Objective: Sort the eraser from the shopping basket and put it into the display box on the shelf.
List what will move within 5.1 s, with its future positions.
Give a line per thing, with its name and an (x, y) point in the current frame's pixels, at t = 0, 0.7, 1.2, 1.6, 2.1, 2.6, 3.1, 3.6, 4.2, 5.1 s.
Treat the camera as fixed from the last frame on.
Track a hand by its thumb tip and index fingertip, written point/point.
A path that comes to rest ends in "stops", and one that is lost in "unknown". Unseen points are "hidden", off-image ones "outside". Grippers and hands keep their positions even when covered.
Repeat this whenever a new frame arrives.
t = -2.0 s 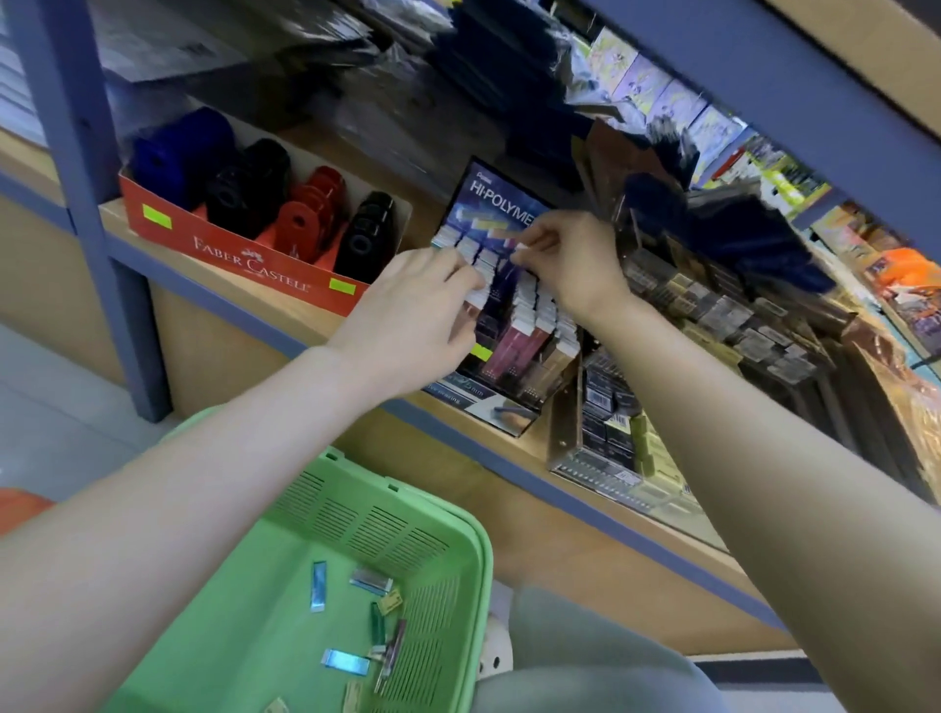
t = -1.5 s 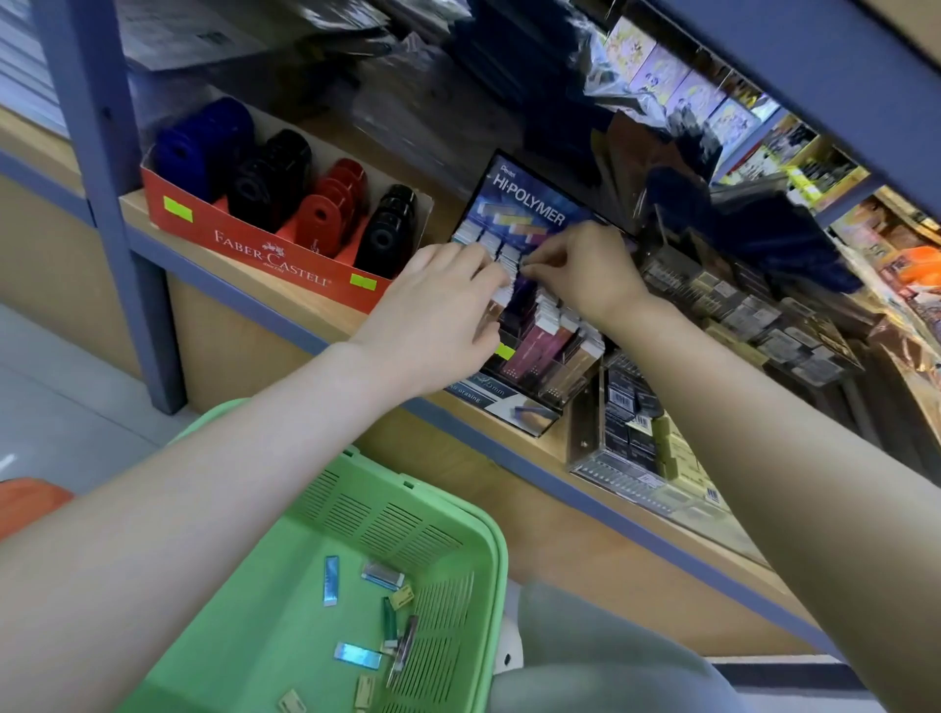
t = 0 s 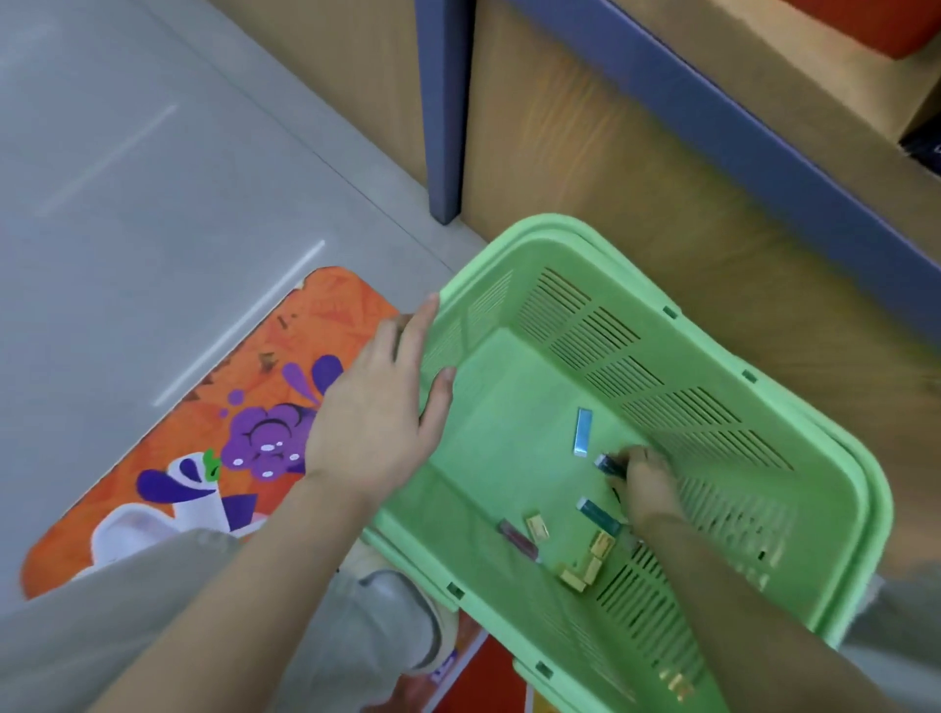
slim teal eraser: (582, 431) (582, 431) (582, 431) (582, 431) (582, 431) (582, 431) (582, 431) (580, 427) (510, 525) (548, 425)
slim pink eraser: (518, 540) (518, 540) (518, 540) (518, 540) (518, 540) (518, 540) (518, 540) (518, 540) (516, 545) (539, 472)
slim teal eraser: (598, 516) (598, 516) (598, 516) (574, 537) (577, 519) (568, 520) (529, 455) hidden hidden hidden
slim pink eraser: (651, 511) (651, 511) (631, 522) (575, 520) (582, 511) (580, 513) (532, 452) (510, 424) (507, 421) (528, 459)
slim teal eraser: (610, 466) (501, 409) (495, 407) (500, 410) (492, 416) (493, 432) (505, 428) (485, 406) (486, 407) (507, 424)
left hand: (449, 361)/(429, 297) (523, 402)/(526, 408) (509, 394)/(518, 403) (515, 398)/(525, 408) (504, 409)/(514, 416) (504, 429)/(517, 434) (544, 416)/(549, 431) (522, 392)/(526, 396) (520, 395)/(522, 398) (540, 418)/(545, 427)
right hand: (616, 473)/(623, 458) (521, 450)/(502, 426) (634, 496)/(637, 467) (580, 559)/(572, 506) (577, 514)/(582, 502) (567, 524)/(569, 517) (538, 453)/(517, 424) (575, 425)/(598, 429) (521, 526)/(512, 525) (548, 452)/(526, 420)

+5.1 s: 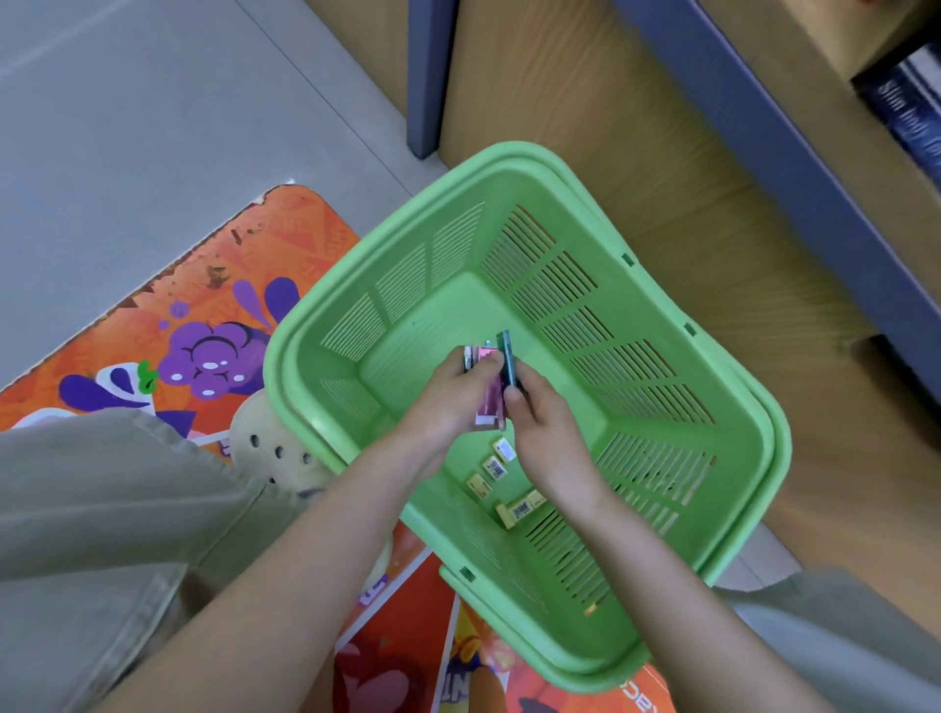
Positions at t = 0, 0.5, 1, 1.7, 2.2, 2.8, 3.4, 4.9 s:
slim teal eraser: (509, 359) (500, 369) (500, 366) (499, 396) (797, 469) outside outside hidden
slim gold eraser: (564, 464) (564, 464) (564, 472) (562, 415) hidden hidden hidden outside
slim pink eraser: (494, 391) (486, 387) (488, 390) (589, 428) (754, 491) outside outside outside
slim pink eraser: (485, 385) (478, 363) (480, 364) (476, 388) (718, 409) outside outside (899, 327)
slim teal eraser: (469, 360) (463, 351) (464, 352) (456, 376) (693, 375) outside outside (918, 164)
left hand: (502, 352)/(506, 361) (512, 349)/(505, 350) (511, 350)/(505, 350) (523, 383)/(509, 392) (844, 419)/(798, 418) outside outside outside
right hand: (505, 385)/(488, 354) (571, 428)/(560, 415) (583, 475)/(572, 462) (546, 404)/(544, 406) outside outside outside unknown

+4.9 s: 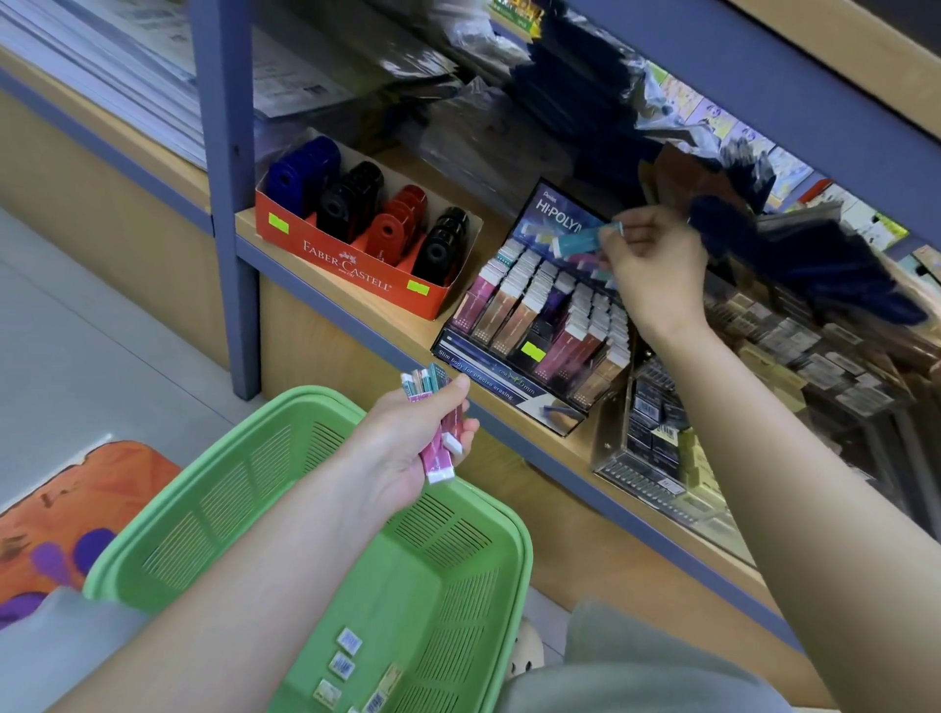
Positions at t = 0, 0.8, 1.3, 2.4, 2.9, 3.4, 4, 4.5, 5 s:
slim teal eraser: (585, 240) (504, 250) hidden hidden hidden hidden hidden hidden hidden
slim pink eraser: (450, 426) (415, 370) (427, 376) (581, 346) (578, 353) (578, 353) hidden hidden hidden
slim teal eraser: (432, 385) (414, 374) (402, 368) (471, 383) (548, 291) (510, 253) hidden hidden hidden
slim teal eraser: hidden hidden (385, 356) (441, 383) (449, 381) (444, 359) (443, 336) (531, 228) (502, 249)
slim gold eraser: (418, 385) (390, 366) (373, 354) hidden hidden hidden (431, 324) (430, 330) (429, 335)
slim pink eraser: (432, 442) (401, 397) (407, 412) (415, 420) (419, 426) (403, 404) (389, 395) stops
slim teal eraser: (409, 387) (362, 344) (365, 358) (416, 365) (431, 359) (412, 338) (398, 327) (390, 321) (390, 320)
left hand: (475, 383)/(467, 402) (417, 342)/(425, 348) (423, 361)/(428, 364) (485, 368)/(474, 395) (480, 362)/(481, 382) (459, 336)/(455, 342) (444, 324)/(443, 323) (430, 308)/(443, 339) (426, 319)/(433, 339)
right hand: (603, 228)/(611, 223) (515, 232)/(506, 231) (436, 380)/(428, 369) (596, 306)/(591, 304) (571, 272)/(566, 275) (507, 244)/(514, 235) (476, 258)/(469, 280) (559, 210)/(553, 210) (509, 223)/(504, 216)

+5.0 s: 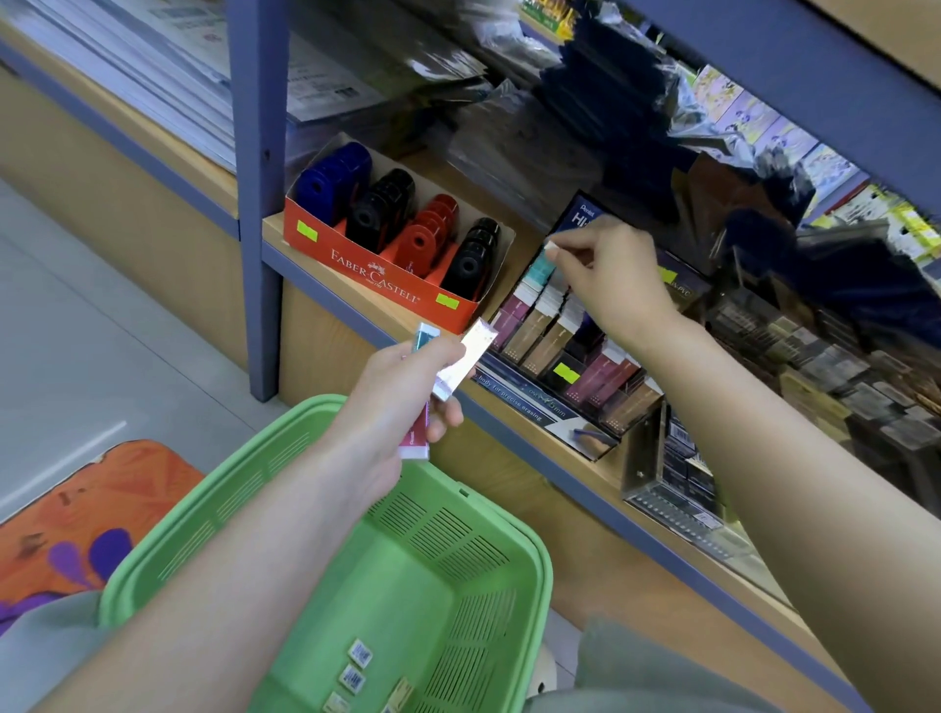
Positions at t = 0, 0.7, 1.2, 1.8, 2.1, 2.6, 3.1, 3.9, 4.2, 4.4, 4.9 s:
slim teal eraser: (541, 268) (544, 264) (559, 263) (624, 299) (593, 323) (579, 340) stops
slim gold eraser: (465, 359) (471, 365) (474, 366) (474, 370) (478, 373) (495, 375) (583, 301) (611, 293) (599, 305) stops
slim pink eraser: (416, 423) (418, 427) (422, 426) (420, 427) (424, 429) (427, 430) (432, 435) (457, 420) (477, 390) (467, 387) (508, 401)
slim teal eraser: (425, 341) (430, 349) (435, 352) (435, 356) (440, 357) (440, 359) (445, 352) (444, 361) (451, 361) (439, 357) (467, 367)
left hand: (464, 343)/(467, 362) (466, 352)/(467, 377) (469, 352)/(473, 375) (468, 353)/(473, 377) (474, 356)/(476, 379) (488, 361)/(494, 367) (483, 348)/(478, 366) (473, 385)/(482, 370) (485, 362)/(494, 365) (479, 360)/(480, 361) (514, 367)/(511, 386)
right hand: (551, 242)/(545, 233) (558, 241)/(550, 240) (587, 235)/(572, 238) (653, 263)/(638, 268) (616, 287)/(610, 293) (595, 305)/(595, 303) (598, 296)/(600, 294) (615, 280)/(618, 272) (594, 302)/(593, 294) (604, 291)/(597, 287) (523, 377)/(519, 382)

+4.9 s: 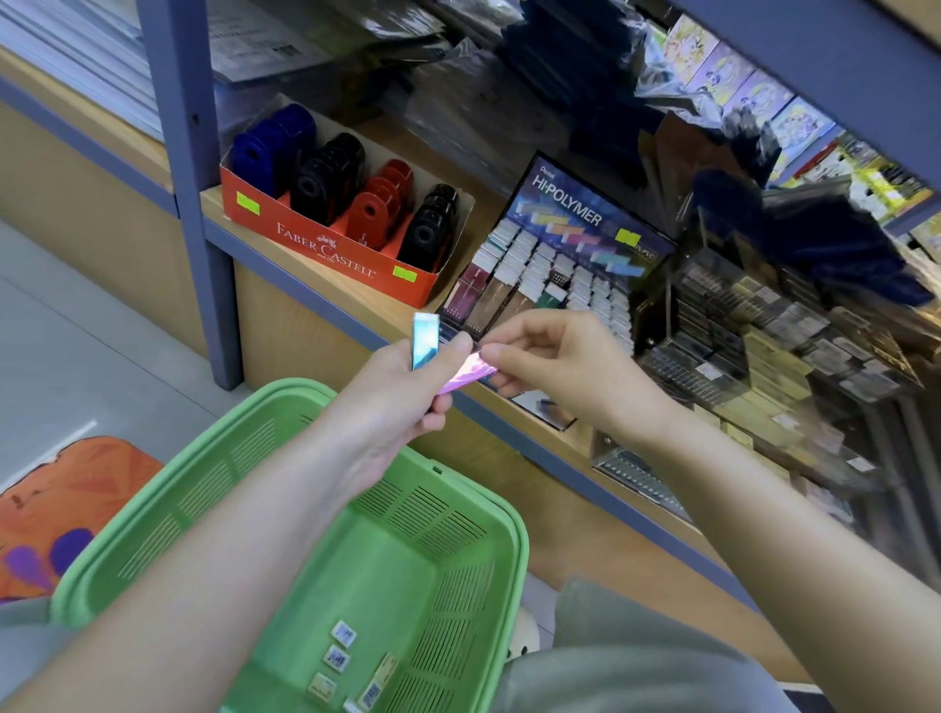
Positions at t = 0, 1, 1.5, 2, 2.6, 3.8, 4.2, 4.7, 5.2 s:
slim pink eraser: (466, 373) (599, 324) (576, 352) (569, 343) stops
slim teal eraser: (425, 341) (490, 362) (490, 382) (514, 379) (575, 300) hidden hidden hidden hidden
bunch of small yellow erasers: (346, 666) (346, 666) (346, 666) (346, 666) (346, 666) (346, 666) (327, 660) (309, 662) (224, 568)
left hand: (473, 338)/(474, 358) (479, 365)/(493, 364) (495, 374)/(496, 368) (513, 368)/(503, 362) (520, 318)/(545, 272) (163, 529)/(149, 480) (141, 535)/(128, 499) (136, 533)/(132, 496) (241, 526)/(277, 523)
right hand: (482, 348)/(478, 353) (611, 299)/(615, 300) (585, 345)/(594, 312) (512, 402)/(525, 392) (605, 283)/(605, 279) (359, 617)/(360, 583) (319, 685)/(328, 646) (305, 681)/(305, 667) (244, 616)/(238, 526)

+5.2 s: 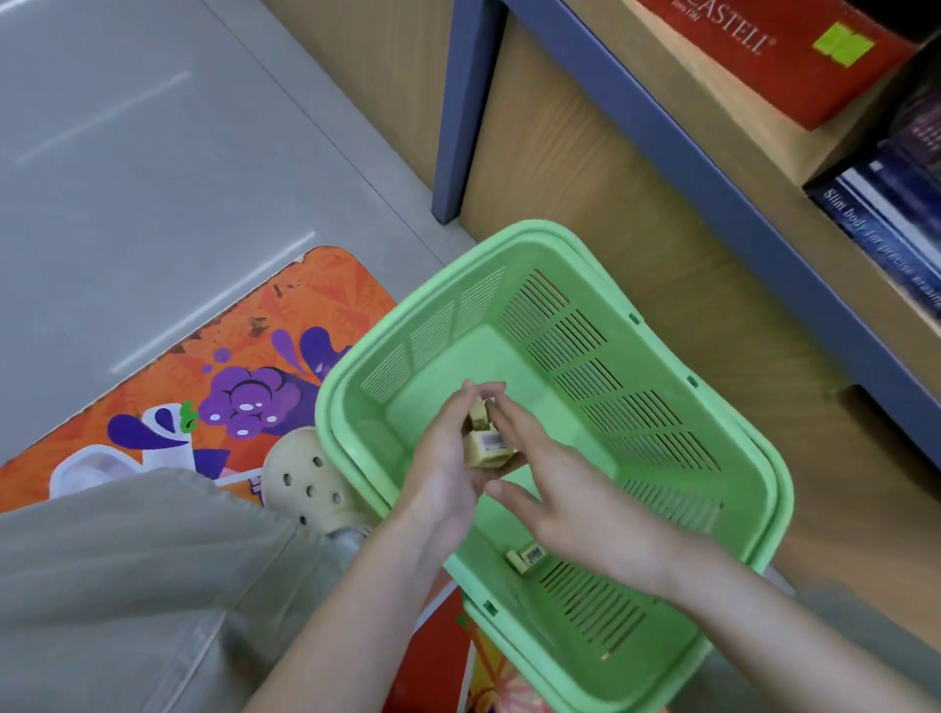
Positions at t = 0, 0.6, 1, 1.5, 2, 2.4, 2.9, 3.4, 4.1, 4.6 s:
bunch of small yellow erasers: (485, 440) (459, 430) (466, 432) (471, 442) (477, 414) (473, 423) (486, 437) (762, 574) outside outside
small yellow eraser: (516, 562) (516, 562) (516, 562) (516, 562) (516, 562) (516, 563) (515, 543) (700, 471) outside outside
left hand: (478, 386)/(513, 394) (463, 389)/(493, 394) (471, 393)/(499, 398) (472, 402)/(489, 407) (481, 374)/(508, 389) (472, 386)/(505, 401) (483, 391)/(514, 412) (665, 427)/(711, 458) outside outside
right hand: (479, 481)/(478, 386) (546, 556)/(535, 532) (535, 568)/(538, 548) (511, 432)/(513, 418) (566, 405)/(554, 399) (511, 565)/(513, 548) (498, 539)/(501, 528) (690, 479)/(696, 457) outside outside

